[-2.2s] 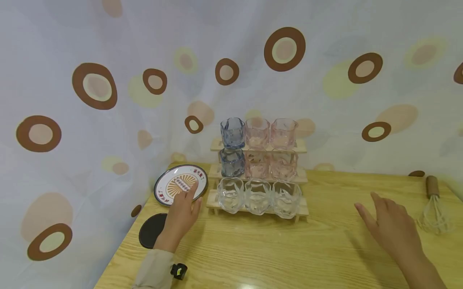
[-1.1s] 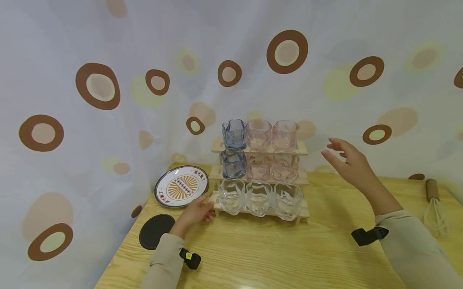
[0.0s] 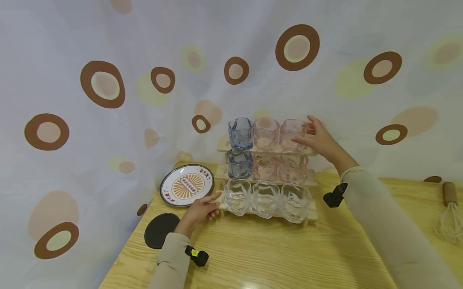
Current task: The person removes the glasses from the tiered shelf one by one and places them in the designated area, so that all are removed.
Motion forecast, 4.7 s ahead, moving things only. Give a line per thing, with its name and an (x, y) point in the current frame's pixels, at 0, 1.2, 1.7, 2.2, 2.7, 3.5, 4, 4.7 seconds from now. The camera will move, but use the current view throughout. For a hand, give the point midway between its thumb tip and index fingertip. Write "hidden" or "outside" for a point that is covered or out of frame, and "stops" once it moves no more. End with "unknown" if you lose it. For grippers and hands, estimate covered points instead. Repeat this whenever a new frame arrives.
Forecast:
pink faceted glass: (293, 134) (296, 134) (323, 137) (336, 154) (331, 171) (328, 175) stops
right hand: (303, 126) (300, 126) (329, 127) (341, 144) (336, 162) (332, 167) (333, 167) (342, 167)

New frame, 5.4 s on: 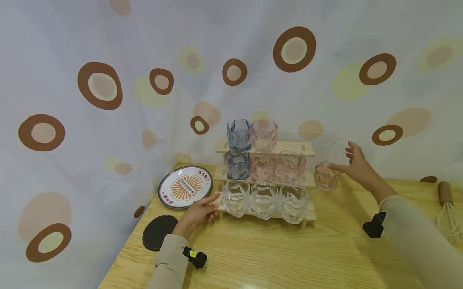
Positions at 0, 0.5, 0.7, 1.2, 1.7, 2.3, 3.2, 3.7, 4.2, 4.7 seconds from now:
pink faceted glass: (264, 135) (264, 135) (264, 135) (264, 135) (264, 133) (265, 134) (269, 129) (295, 120) (332, 130) (363, 146)
right hand: (340, 151) (323, 138) (312, 134) (285, 127) (275, 125) (268, 126) (275, 120) (301, 111) (339, 119) (367, 136)

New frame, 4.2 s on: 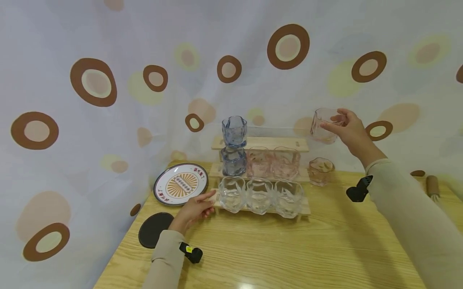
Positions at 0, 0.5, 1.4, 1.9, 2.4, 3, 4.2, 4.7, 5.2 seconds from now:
pink faceted glass: (325, 126) (355, 142) (347, 169) stops
right hand: (331, 115) (358, 132) (352, 160) (351, 164) (349, 166) (350, 166) (352, 134) (307, 118) (265, 117)

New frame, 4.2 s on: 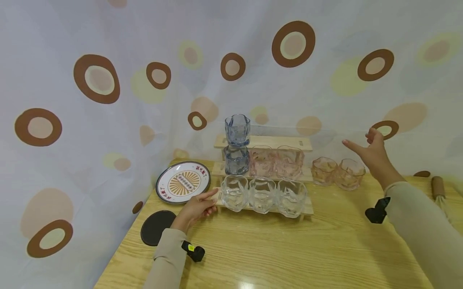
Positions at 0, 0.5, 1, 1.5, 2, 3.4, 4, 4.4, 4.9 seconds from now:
blue faceted glass: (237, 129) (237, 129) (237, 129) (237, 130) (238, 130) (265, 116) (325, 119) (370, 131) (392, 155)
right hand: (357, 134) (311, 118) (269, 115) (243, 121) (243, 122) (269, 108) (329, 109) (373, 120) (397, 143)

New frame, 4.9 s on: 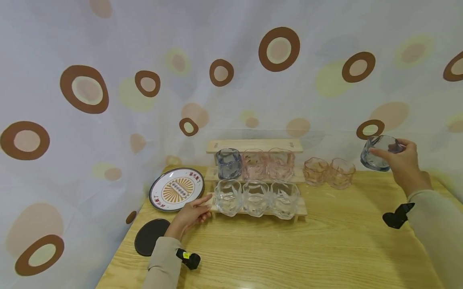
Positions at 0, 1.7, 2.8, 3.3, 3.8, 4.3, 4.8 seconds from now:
blue faceted glass: (378, 153) (367, 175) stops
right hand: (383, 142) (373, 167) (380, 167) (386, 159) (366, 154) (333, 155) (303, 159)

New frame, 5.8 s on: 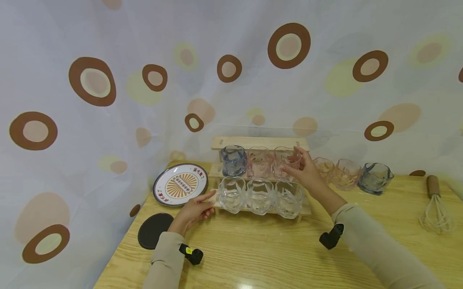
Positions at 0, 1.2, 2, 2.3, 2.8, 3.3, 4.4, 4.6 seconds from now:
pink faceted glass: (287, 162) (306, 163) (328, 180) (327, 187) stops
right hand: (291, 154) (313, 152) (333, 170) (330, 178) (327, 181) (326, 181) (330, 180) (334, 179)

